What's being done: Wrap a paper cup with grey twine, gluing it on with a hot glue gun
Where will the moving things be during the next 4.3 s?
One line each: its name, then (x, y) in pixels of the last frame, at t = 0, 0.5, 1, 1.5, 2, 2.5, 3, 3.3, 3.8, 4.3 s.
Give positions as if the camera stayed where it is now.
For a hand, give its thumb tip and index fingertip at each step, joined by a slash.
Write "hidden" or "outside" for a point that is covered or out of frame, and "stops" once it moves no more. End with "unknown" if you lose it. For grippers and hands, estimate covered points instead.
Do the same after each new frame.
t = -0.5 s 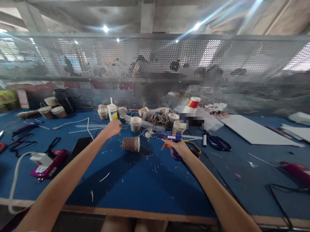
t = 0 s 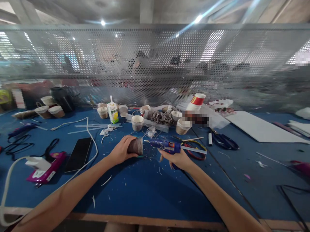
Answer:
blue hot glue gun: (170, 147) (169, 150) (170, 151) (171, 150) (171, 151) (170, 152) (170, 152) (168, 155) (165, 156) (165, 156)
right hand: (169, 150)/(173, 156) (167, 153)/(175, 160) (169, 154)/(178, 161) (170, 154)/(179, 162) (172, 157)/(179, 162) (172, 159)/(179, 163) (172, 157)/(180, 158) (178, 165)/(185, 152) (165, 161)/(164, 161) (167, 154)/(161, 155)

